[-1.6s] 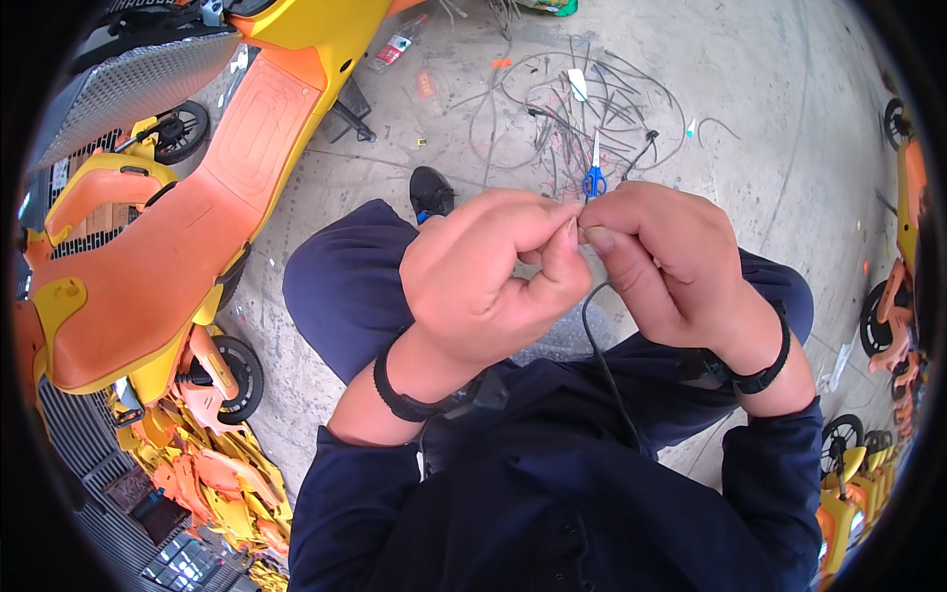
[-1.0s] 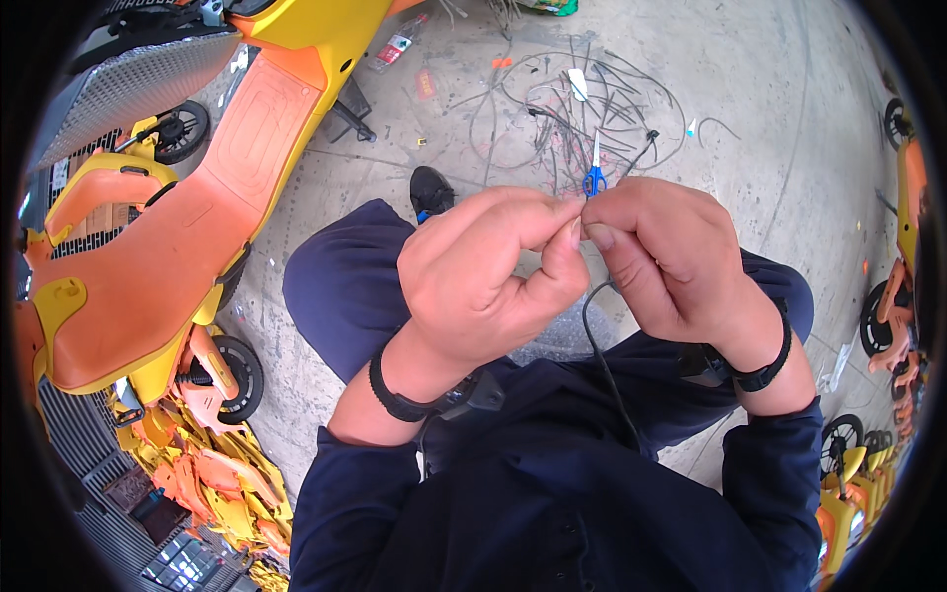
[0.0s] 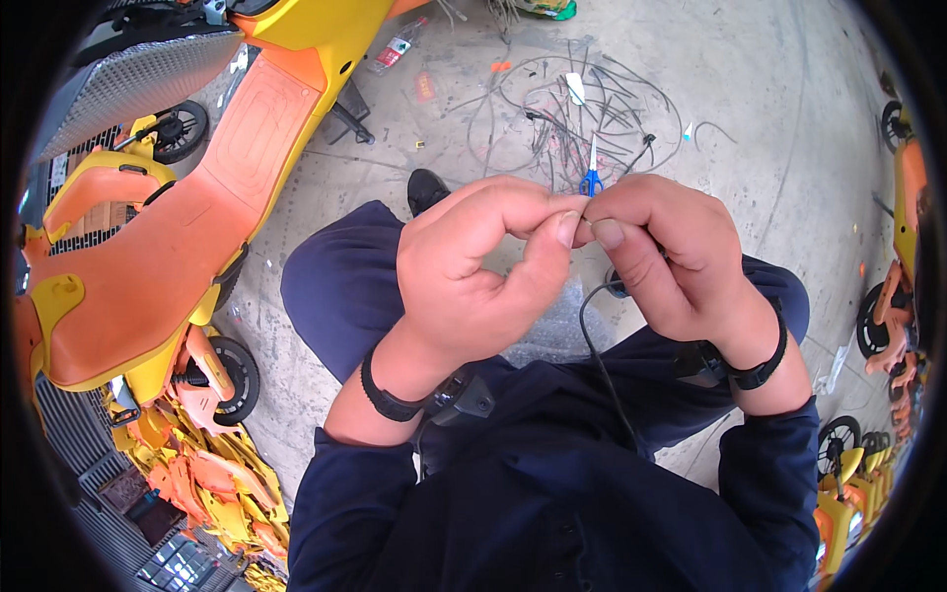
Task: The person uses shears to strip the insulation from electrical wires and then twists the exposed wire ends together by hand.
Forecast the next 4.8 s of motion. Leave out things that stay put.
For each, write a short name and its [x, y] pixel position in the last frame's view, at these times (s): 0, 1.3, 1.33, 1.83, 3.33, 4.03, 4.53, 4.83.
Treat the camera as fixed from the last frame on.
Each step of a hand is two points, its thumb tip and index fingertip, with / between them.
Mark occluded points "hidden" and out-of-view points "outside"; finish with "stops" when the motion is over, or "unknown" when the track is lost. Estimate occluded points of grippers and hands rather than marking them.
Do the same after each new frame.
thin black wire: [583, 219] [564, 238] [564, 240] [569, 241] [575, 263] stops
left hand: [568, 225]/[569, 205] [536, 245]/[536, 242] [536, 248]/[537, 243] [547, 252]/[544, 246] [557, 266]/[559, 259] [558, 263]/[563, 258] [552, 254]/[559, 242] [551, 254]/[559, 247]
right hand: [606, 232]/[588, 226] [595, 253]/[584, 232] [596, 254]/[582, 234] [597, 258]/[581, 235] [608, 278]/[585, 264] [605, 275]/[585, 258] [603, 266]/[585, 245] [606, 271]/[582, 251]

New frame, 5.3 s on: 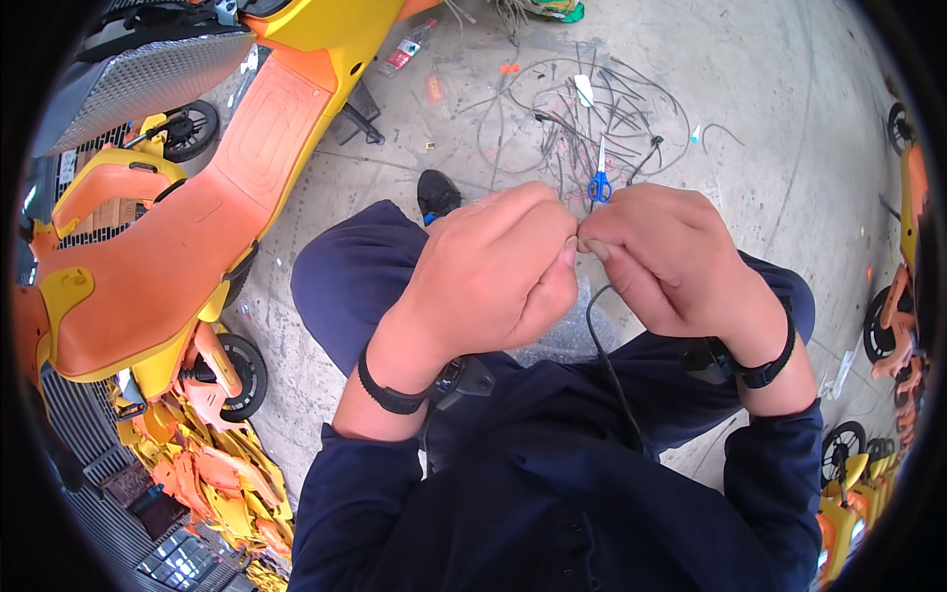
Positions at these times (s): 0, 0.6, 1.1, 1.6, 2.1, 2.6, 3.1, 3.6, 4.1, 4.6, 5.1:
thin black wire: [579, 244] [587, 257] [603, 243] [600, 252] [594, 264] [591, 257] [584, 236] [582, 227] [581, 228] [580, 214] [578, 228]
left hand: [559, 247]/[554, 244] [566, 253]/[563, 251] [580, 245]/[585, 228] [581, 257]/[578, 228] [567, 255]/[562, 234] [572, 256]/[571, 238] [562, 236]/[561, 224] [560, 223]/[553, 213] [557, 229]/[556, 218] stops
right hand: [610, 256]/[589, 238] [618, 268]/[599, 261] [630, 250]/[611, 262] [620, 273]/[596, 285] [613, 276]/[597, 284] [606, 279]/[583, 280] [600, 252]/[569, 262] [600, 247]/[573, 244] [613, 242]/[590, 232] [605, 210]/[591, 201] [600, 240]/[589, 230]

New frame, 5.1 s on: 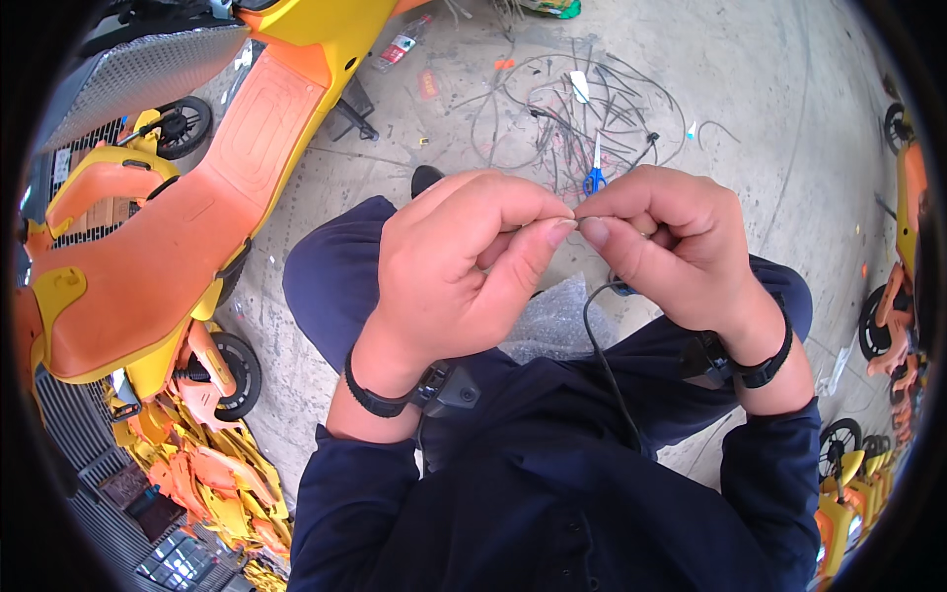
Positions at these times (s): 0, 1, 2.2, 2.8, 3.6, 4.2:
thin black wire: [577, 222] [570, 223] [581, 244] [584, 252] [580, 234] [600, 209]
left hand: [559, 225]/[555, 216] [550, 223]/[546, 214] [554, 235]/[560, 223] [564, 251]/[563, 241] [560, 232]/[556, 223] [577, 227]/[583, 198]
right hand: [600, 234]/[589, 224] [582, 239]/[559, 230] [594, 249]/[577, 295] [591, 270]/[565, 288] [600, 235]/[577, 237] [612, 229]/[601, 224]

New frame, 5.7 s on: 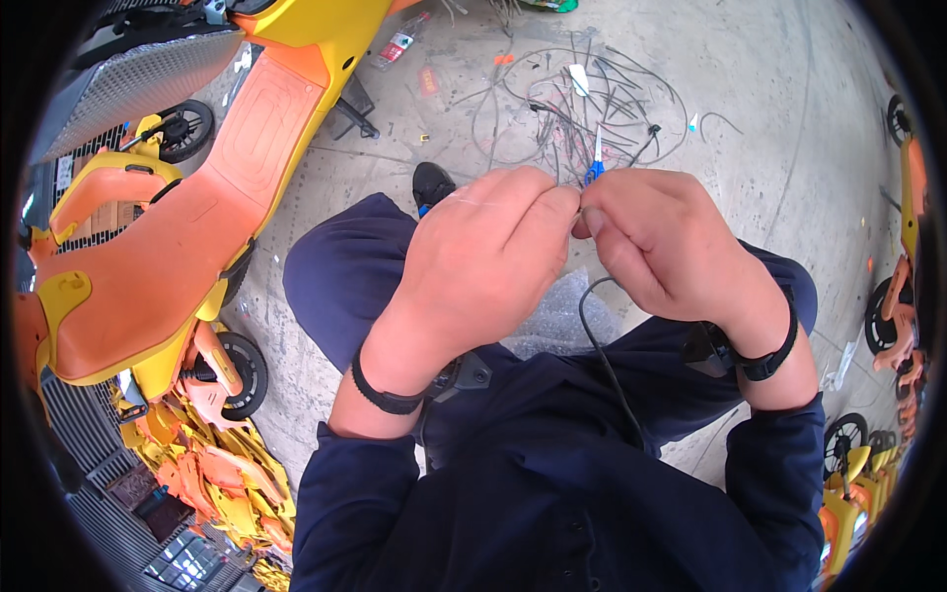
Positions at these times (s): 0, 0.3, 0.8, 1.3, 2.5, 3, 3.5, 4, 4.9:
thin black wire: [580, 212] [574, 226] [575, 223] [575, 229] [593, 253] [584, 199] [577, 202] [568, 219] [569, 221]
left hand: [554, 228]/[566, 202] [541, 231]/[551, 219] [548, 237]/[557, 226] [547, 227]/[555, 216] [542, 235]/[589, 216] [557, 213]/[564, 174] [548, 202]/[564, 186] [546, 216]/[555, 205] [538, 224]/[547, 212]
right hand: [600, 232]/[600, 223] [593, 246]/[596, 235] [605, 248]/[596, 244] [600, 248]/[594, 234] [612, 240]/[597, 269] [602, 220]/[599, 212] [596, 213]/[594, 203] [594, 227]/[594, 221] [593, 229]/[595, 220]

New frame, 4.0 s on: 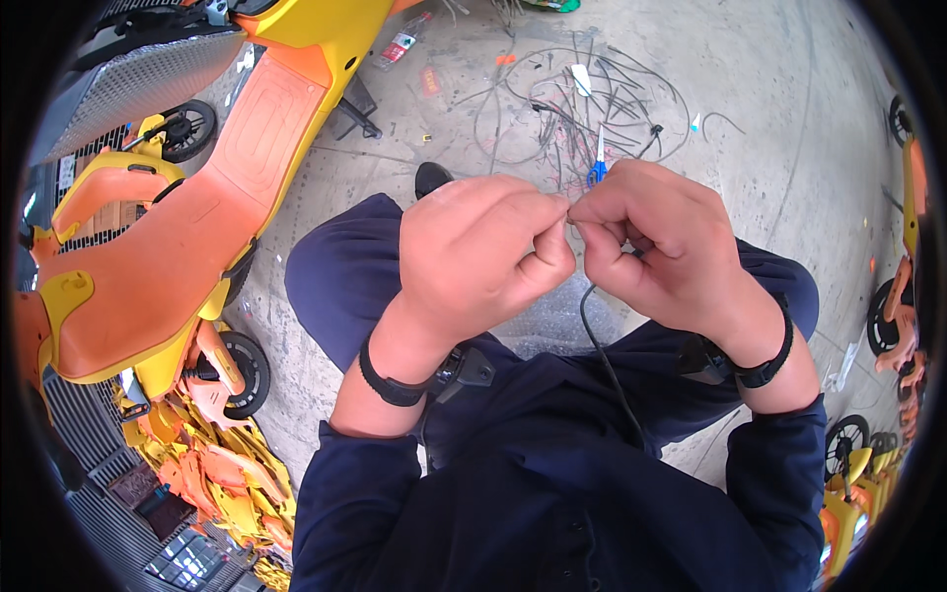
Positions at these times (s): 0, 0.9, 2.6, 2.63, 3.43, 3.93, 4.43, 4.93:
thin black wire: [568, 219] [569, 221] [580, 204] [578, 202] [574, 200] [579, 196] [569, 207] [571, 199]
left hand: [547, 216]/[555, 204] [538, 224]/[547, 212] [559, 203]/[565, 181] [562, 200]/[565, 178] [556, 199]/[567, 169] [560, 198]/[569, 166] [555, 200]/[561, 177] [548, 201]/[559, 179]
right hand: [594, 227]/[594, 221] [593, 229]/[595, 220] [602, 232]/[592, 228] [602, 231]/[593, 226] [595, 211]/[589, 194] [601, 204]/[591, 189] [595, 221]/[584, 207] [603, 207]/[590, 192]

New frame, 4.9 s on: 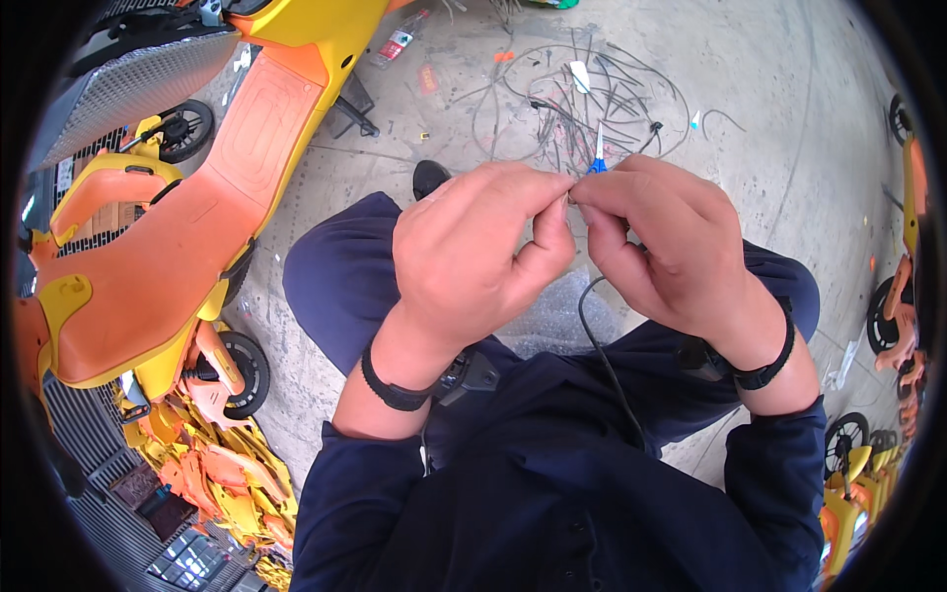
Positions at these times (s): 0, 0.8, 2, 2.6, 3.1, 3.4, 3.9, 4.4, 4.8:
thin black wire: [571, 200] [571, 214] [565, 196] [574, 210] [569, 218] [566, 214] [577, 203] [569, 234] [566, 232]
left hand: [548, 202]/[559, 180] [549, 211]/[548, 203] [544, 198]/[551, 179] [549, 213]/[558, 195] [552, 218]/[557, 205] [545, 211]/[545, 205] [552, 201]/[541, 196] [552, 219]/[541, 248] [511, 191]/[527, 246]
right hand: [603, 208]/[590, 193] [602, 232]/[580, 230] [594, 216]/[581, 198] [608, 224]/[593, 211] [605, 230]/[589, 214] [597, 228]/[588, 209] [587, 220]/[587, 216] [589, 244]/[577, 245] [596, 241]/[579, 246]

